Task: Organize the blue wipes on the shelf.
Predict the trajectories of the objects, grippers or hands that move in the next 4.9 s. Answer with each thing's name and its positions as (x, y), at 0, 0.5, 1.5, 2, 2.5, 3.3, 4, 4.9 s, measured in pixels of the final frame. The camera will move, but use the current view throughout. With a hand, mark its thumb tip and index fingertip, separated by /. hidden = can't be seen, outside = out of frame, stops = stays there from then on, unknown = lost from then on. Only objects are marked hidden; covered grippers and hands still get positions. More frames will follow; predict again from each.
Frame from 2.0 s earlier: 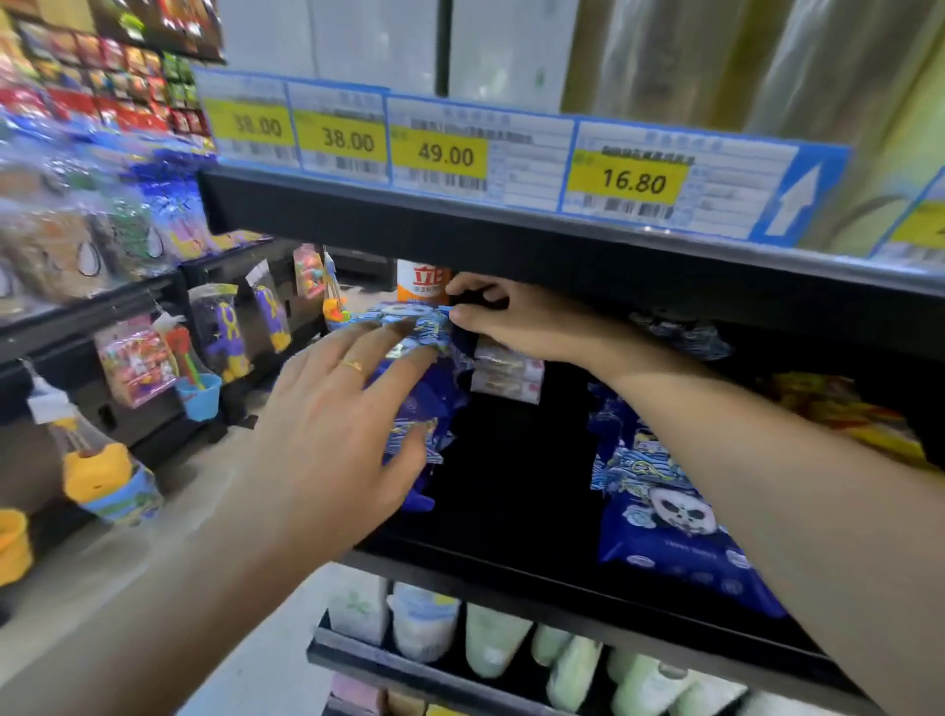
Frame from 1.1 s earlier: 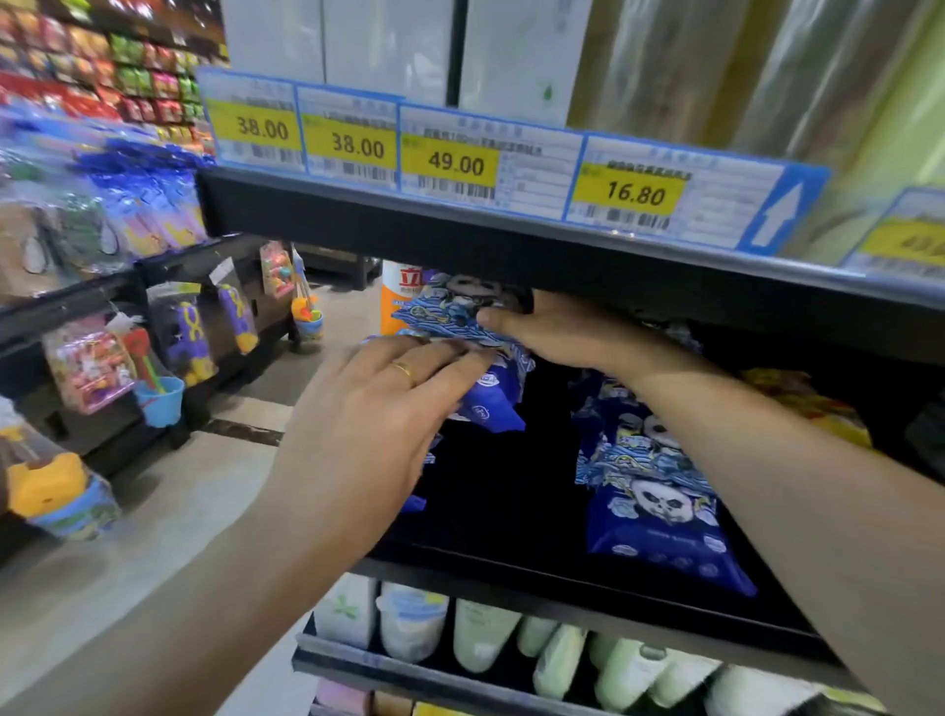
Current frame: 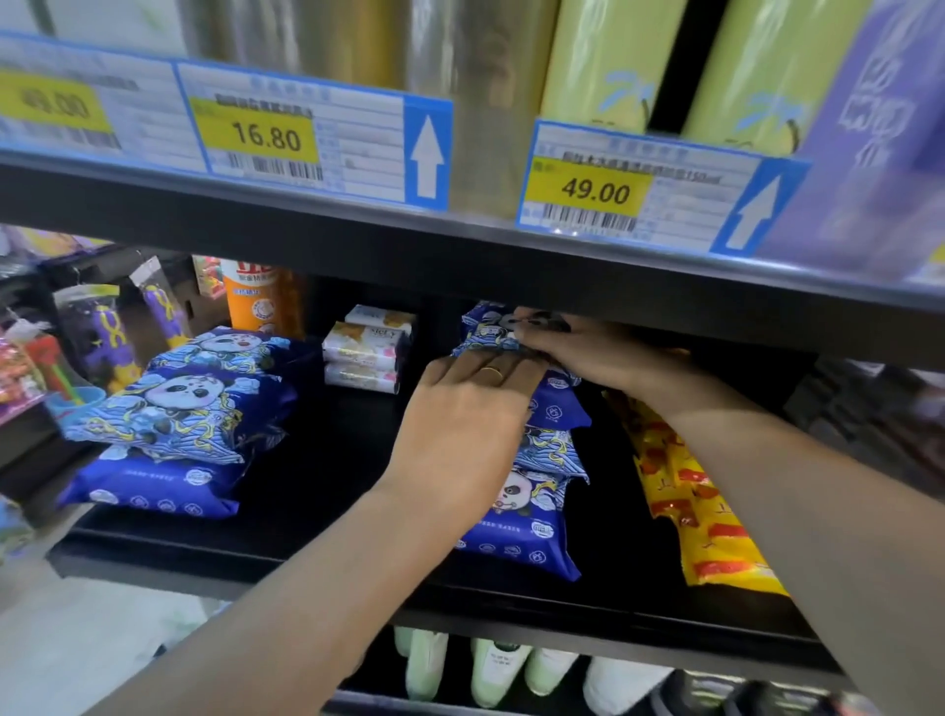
blue panda wipes pack: (529, 399) (521, 378) stops
blue panda wipes pack: (512, 328) (480, 348) (499, 335) stops
blue panda wipes pack: (177, 410) (177, 410) (185, 415) (338, 455) (509, 500) (502, 494) (516, 490) (518, 505)
blue panda wipes pack: (229, 351) (229, 351) (210, 345) (434, 309) (518, 300) (501, 293) (479, 298) (479, 298)
left hand: (511, 417)/(533, 355) (383, 427)/(397, 368) (167, 439)/(205, 383) unknown
right hand: (516, 335)/(514, 353) (447, 288)/(444, 302) (217, 362)/(222, 327) (456, 306)/(459, 292) (540, 288)/(544, 301) (502, 295)/(519, 285) (465, 302)/(486, 328) (301, 315)/(303, 282)

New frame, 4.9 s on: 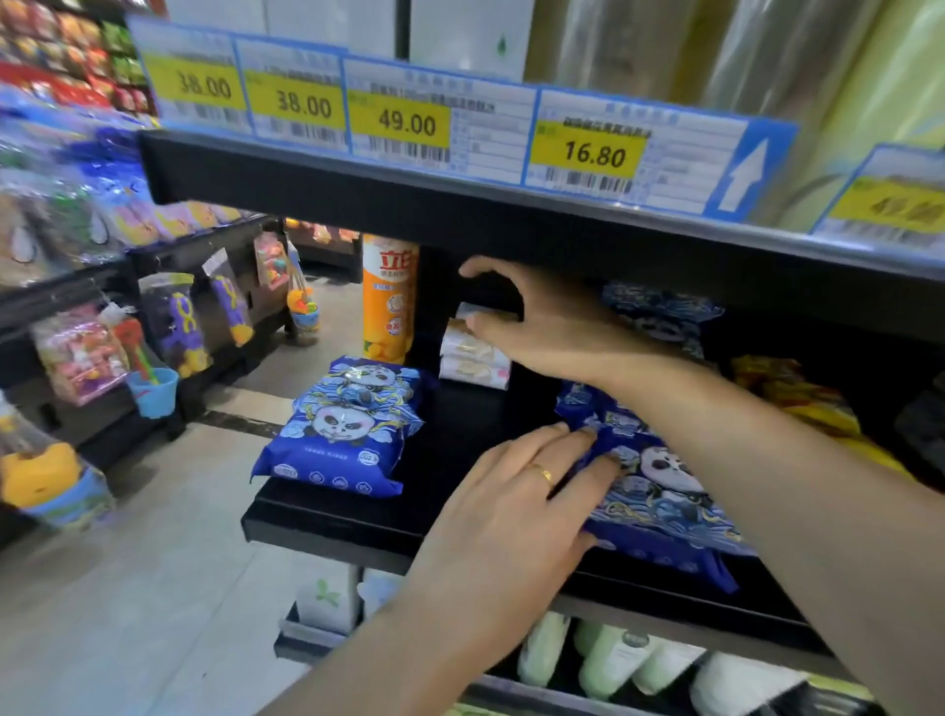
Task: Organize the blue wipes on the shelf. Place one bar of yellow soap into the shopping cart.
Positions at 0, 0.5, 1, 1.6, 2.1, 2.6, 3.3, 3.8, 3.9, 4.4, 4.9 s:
blue panda wipes pack: (340, 438) (354, 444) (489, 448) (681, 454) (693, 442) (695, 447) (683, 440) stops
blue panda wipes pack: (369, 379) (365, 381) (444, 322) (668, 320) (663, 316) (676, 314) (682, 332) stops
yellow soap bar packet: (871, 458) (871, 458) (871, 458) (871, 458) (871, 458) (871, 458) (871, 458) outside outside outside outside
left hand: (592, 546)/(609, 459) (330, 505)/(351, 430) unknown
right hand: (469, 312)/(463, 281) (367, 402)/(373, 374) (453, 341)/(439, 297) (687, 330)/(685, 301) (673, 331)/(671, 300) (699, 319)/(709, 298) outside outside outside/(940, 531) outside outside

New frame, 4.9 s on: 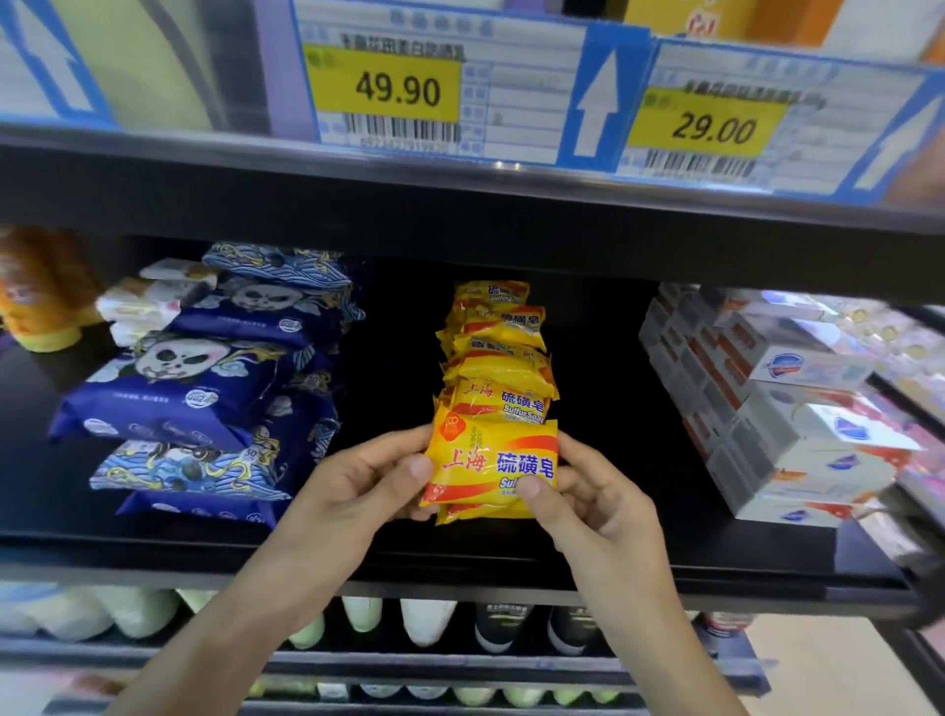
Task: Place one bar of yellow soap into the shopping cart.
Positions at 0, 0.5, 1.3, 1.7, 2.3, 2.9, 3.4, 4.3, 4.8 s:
yellow soap bar packet: (492, 462) (494, 470) (484, 472) (505, 462) (488, 495) (483, 527) (473, 532) outside outside
left hand: (422, 464)/(448, 425) (462, 480)/(458, 433) (448, 488)/(450, 438) (441, 460)/(446, 426) (451, 470)/(461, 467) (452, 522)/(459, 474) (455, 541)/(458, 480) (627, 647)/(652, 645) outside
right hand: (520, 477)/(534, 425) (521, 495)/(541, 432) (514, 499)/(530, 433) (529, 492)/(540, 457) (519, 529)/(528, 491) (520, 523)/(515, 457) (477, 567)/(481, 492) outside/(735, 709) outside

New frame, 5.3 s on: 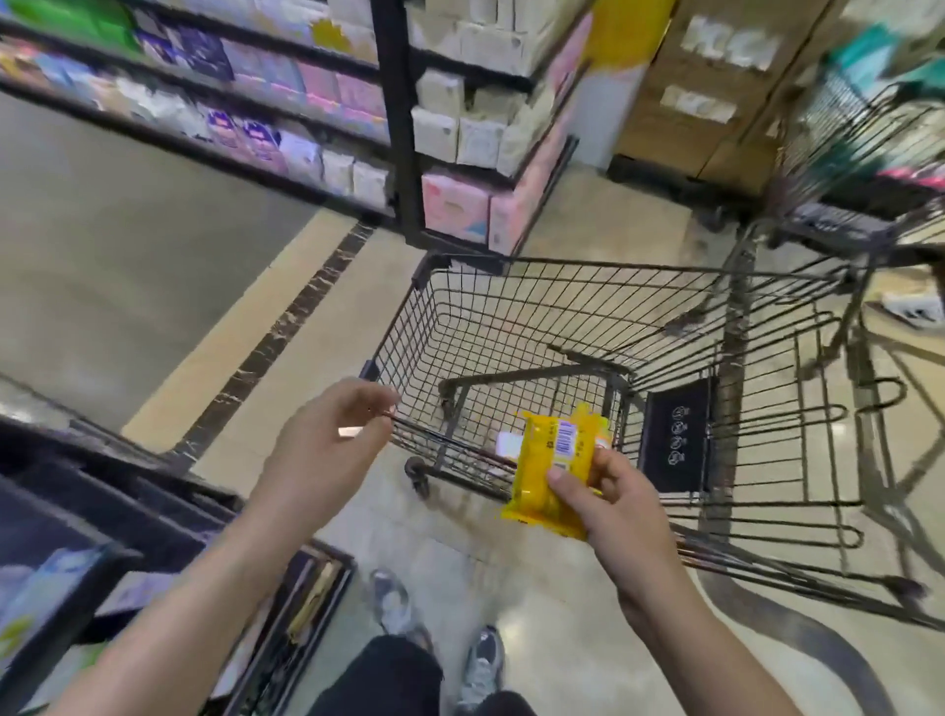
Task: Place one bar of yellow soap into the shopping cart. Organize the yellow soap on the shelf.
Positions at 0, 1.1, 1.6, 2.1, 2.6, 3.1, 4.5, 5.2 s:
yellow soap bar packet: (557, 469) (472, 452) (465, 412) (461, 393) hidden hidden hidden hidden
left hand: (388, 416)/(400, 399) (429, 382)/(436, 355) (422, 369)/(436, 363) (349, 409)/(360, 384) outside unknown
right hand: (548, 471)/(556, 465) (476, 446)/(479, 449) (470, 406)/(465, 408) (428, 360)/(422, 356) outside unknown

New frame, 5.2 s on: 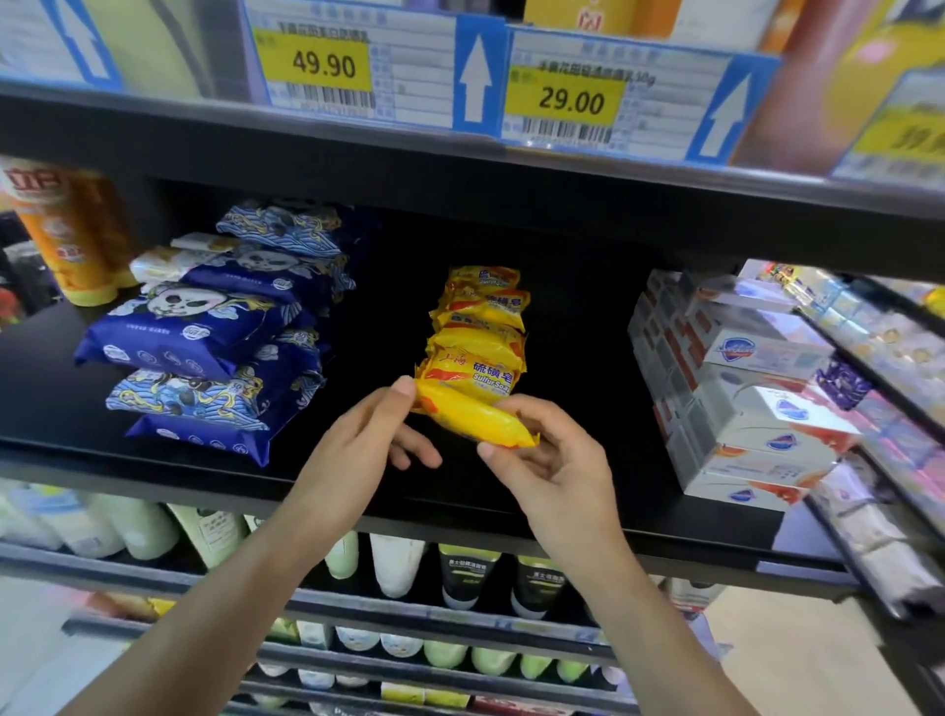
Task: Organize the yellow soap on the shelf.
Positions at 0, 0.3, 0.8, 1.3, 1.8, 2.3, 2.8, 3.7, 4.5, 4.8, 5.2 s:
yellow soap bar packet: (472, 413) (462, 437) (447, 421) (460, 424) (473, 419) (456, 436) (485, 416) (570, 415) stops
yellow soap bar packet: (478, 344) (478, 344) (478, 344) (478, 344) (478, 344) (478, 344) (478, 344) (469, 341) (437, 414) (447, 414) (463, 406)
left hand: (396, 378)/(436, 427) (426, 388)/(434, 402) (414, 420)/(423, 397) (432, 437)/(438, 409) (383, 371)/(447, 450) (433, 430)/(428, 390) (439, 429)/(424, 377) (399, 438)/(410, 430) (413, 412)/(422, 398) (418, 421)/(423, 394) (390, 368)/(408, 403)
right hand: (484, 449)/(493, 410) (474, 467)/(477, 423) (521, 451)/(517, 383) (482, 444)/(478, 410) (495, 444)/(503, 400) (475, 493)/(471, 432) (478, 444)/(472, 379) (484, 346)/(475, 314) (469, 418)/(487, 388) (470, 425)/(467, 407) (484, 431)/(489, 401)

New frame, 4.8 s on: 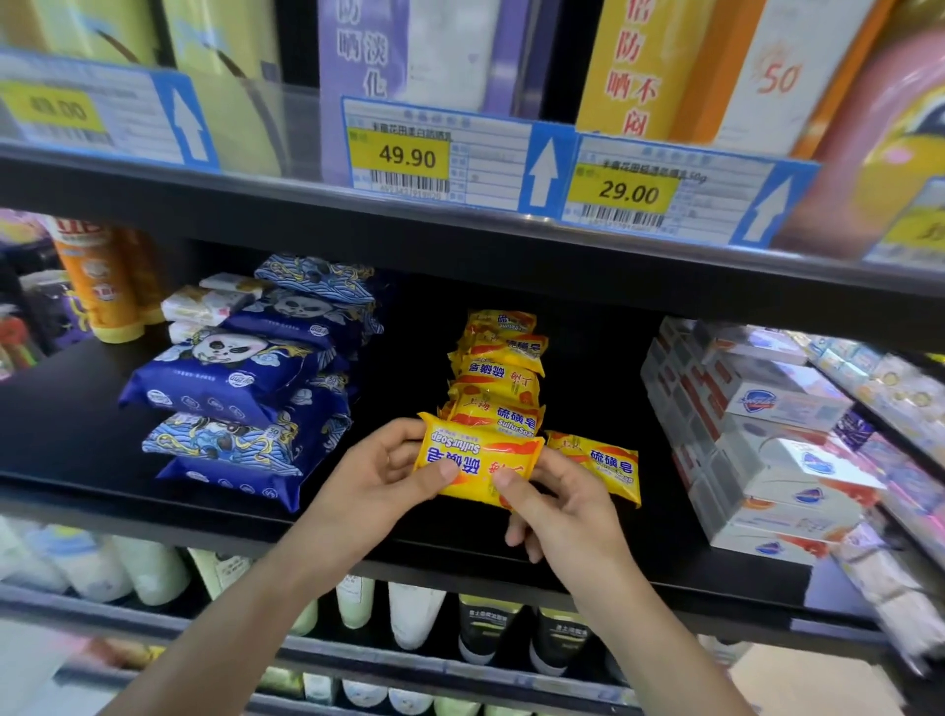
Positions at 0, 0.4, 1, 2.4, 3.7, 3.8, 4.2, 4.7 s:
yellow soap bar packet: (477, 461) (494, 454) (481, 469) (485, 467) (478, 472) (477, 471) (484, 480) (583, 426)
left hand: (451, 468)/(452, 440) (424, 415)/(437, 449) (414, 403)/(457, 426) (454, 467)/(459, 444) (456, 464)/(447, 430) (443, 463)/(444, 429) (464, 482)/(444, 407) (419, 458)/(441, 450)
right hand: (500, 473)/(497, 455) (515, 479)/(518, 449) (501, 503)/(508, 465) (511, 481)/(505, 459) (526, 523)/(518, 443) (540, 531)/(516, 456) (478, 517)/(483, 447) (597, 429)/(589, 397)

